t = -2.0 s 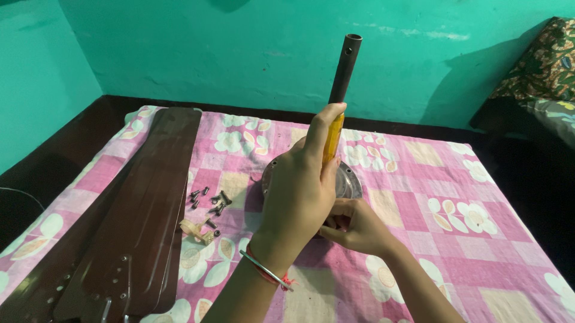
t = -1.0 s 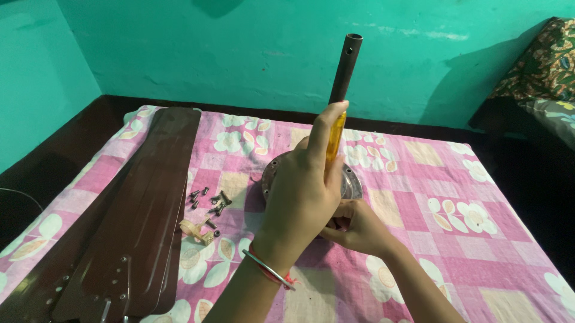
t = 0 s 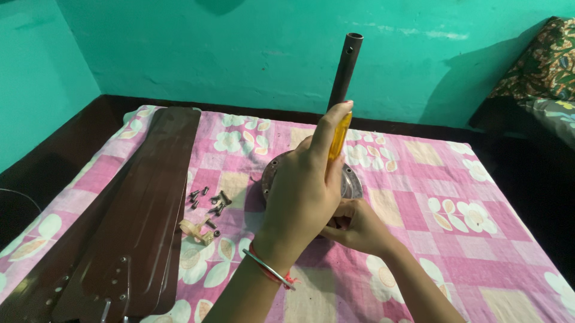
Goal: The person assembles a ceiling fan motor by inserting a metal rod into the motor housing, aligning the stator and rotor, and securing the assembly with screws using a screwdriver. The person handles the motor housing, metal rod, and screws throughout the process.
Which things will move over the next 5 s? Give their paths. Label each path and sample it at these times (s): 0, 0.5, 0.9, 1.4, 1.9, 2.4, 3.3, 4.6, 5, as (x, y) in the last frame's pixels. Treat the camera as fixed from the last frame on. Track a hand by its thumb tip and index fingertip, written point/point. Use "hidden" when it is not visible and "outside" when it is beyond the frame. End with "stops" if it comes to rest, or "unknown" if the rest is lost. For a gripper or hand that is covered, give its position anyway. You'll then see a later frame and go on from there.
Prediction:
left hand: (345, 155)/(345, 99) (349, 158)/(351, 106) (353, 163)/(356, 110) (354, 154)/(354, 98) (349, 158)/(347, 107) (344, 153)/(347, 96) (351, 158)/(350, 106) (345, 150)/(347, 100) (355, 158)/(354, 106)
right hand: (320, 230)/(321, 227) (323, 231)/(322, 227) (323, 232)/(316, 225) (316, 230)/(310, 220) (320, 233)/(313, 221) (322, 233)/(318, 223) (322, 234)/(324, 230) stops

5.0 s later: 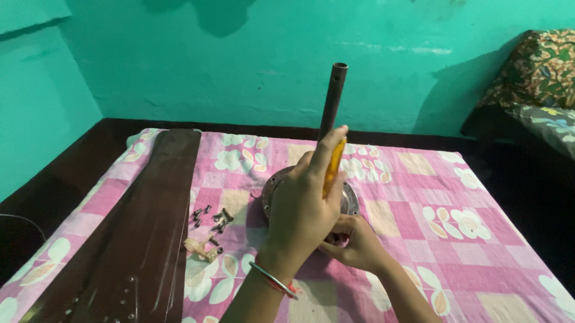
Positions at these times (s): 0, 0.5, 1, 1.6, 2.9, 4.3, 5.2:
yellow-handled screwdriver: (331, 175) (332, 174) (330, 170) (332, 173) (337, 178) (338, 181) (320, 291)
left hand: (344, 174)/(339, 128) (344, 175)/(341, 130) (343, 168)/(340, 126) (346, 172)/(340, 130) (349, 183)/(346, 135) (354, 185)/(356, 134) (330, 285)/(325, 284)
right hand: (320, 246)/(320, 240) (319, 243)/(323, 240) (322, 244)/(324, 240) (321, 245)/(328, 240) (321, 248)/(332, 244) (322, 250)/(322, 242) (328, 235)/(323, 229)

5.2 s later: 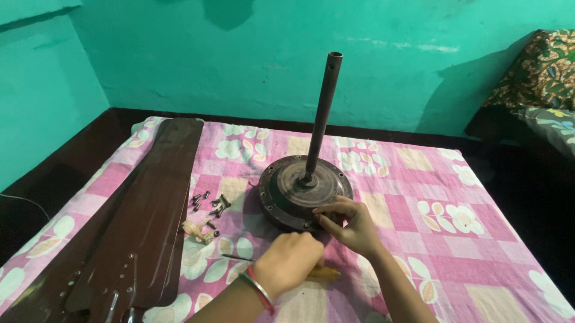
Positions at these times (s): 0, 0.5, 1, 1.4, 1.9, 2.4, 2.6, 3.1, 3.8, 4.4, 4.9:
yellow-handled screwdriver: (310, 271) (294, 267) stops
round fan motor housing with metal rod: (305, 187) (307, 187) (301, 183) (301, 186) (300, 186) (300, 187) (301, 186) (300, 188) (292, 187) stops
left hand: (320, 265)/(315, 265) (259, 223)/(271, 203) (268, 223)/(273, 212) (263, 220)/(272, 208) (259, 220)/(265, 209) (279, 229)/(289, 218) (264, 216)/(271, 206) (289, 238)/(289, 221) (227, 189)/(227, 191) (210, 197)/(207, 201) (208, 195)/(204, 198)
right hand: (320, 219)/(316, 213) (297, 243)/(298, 222) (300, 241)/(296, 218) (327, 234)/(326, 219) (302, 239)/(293, 221) (339, 230)/(336, 219) (316, 241)/(310, 221) (334, 233)/(328, 215) (303, 217)/(307, 210) (212, 219)/(217, 213) (214, 225)/(210, 212)

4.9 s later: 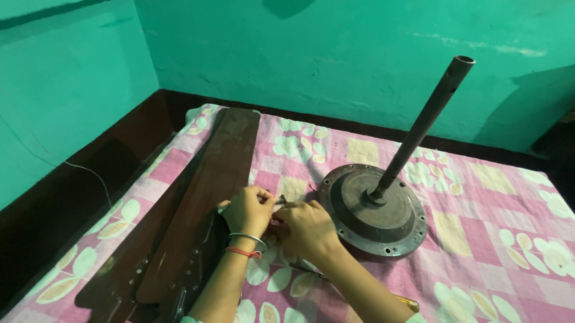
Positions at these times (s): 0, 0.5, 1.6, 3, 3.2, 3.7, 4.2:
yellow-handled screwdriver: (322, 276) (322, 276) (322, 276) (404, 301) stops
round fan motor housing with metal rod: (372, 205) (372, 205) (389, 206) (396, 212) stops
small dark screw: hidden hidden (420, 231) (409, 237) (404, 243) (400, 246) (399, 248)
left hand: (274, 198)/(270, 201) (288, 182)/(285, 179) (395, 270)/(396, 254) (404, 317)/(397, 300) (401, 315)/(391, 302) (402, 315)/(392, 301) (406, 315)/(396, 301)
right hand: (282, 233)/(278, 218) (307, 230)/(304, 212) (423, 234)/(425, 225) (412, 244)/(414, 232) (407, 251)/(407, 239) (403, 253)/(403, 240) (403, 256)/(403, 241)

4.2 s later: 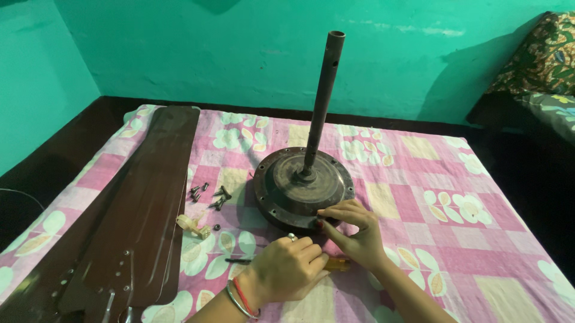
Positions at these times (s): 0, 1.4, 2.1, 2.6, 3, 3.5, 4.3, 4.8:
yellow-handled screwdriver: (329, 263) (310, 137) (336, 138) (343, 138) (345, 142) (344, 144) (344, 148) (344, 150)
left hand: (325, 277)/(316, 266) (319, 120)/(308, 103) (346, 141)/(336, 92) (345, 147)/(345, 96) (347, 150)/(351, 99) (354, 151)/(350, 99) (351, 153)/(355, 96) (351, 154)/(355, 99)

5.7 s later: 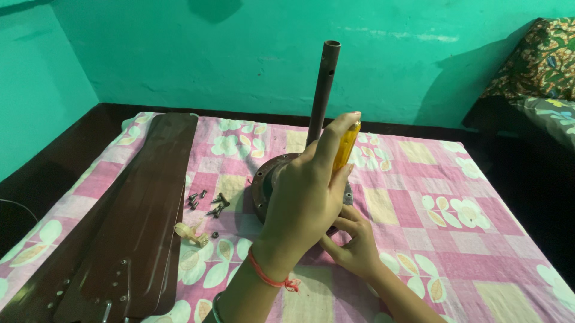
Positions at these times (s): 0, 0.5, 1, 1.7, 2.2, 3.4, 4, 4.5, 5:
left hand: (351, 166)/(352, 113) (353, 166)/(350, 114) (352, 168)/(355, 114) (342, 165)/(345, 108) (343, 166)/(347, 110) (348, 169)/(355, 108) (352, 172)/(359, 113) (342, 167)/(346, 114) (342, 165)/(340, 111)
right hand: (320, 236)/(318, 221) (320, 234)/(318, 220) (319, 236)/(318, 222) (319, 239)/(318, 224) (320, 240)/(319, 224) (321, 243)/(325, 234) (321, 241)/(326, 235) (315, 239)/(315, 223) (314, 233)/(316, 218)

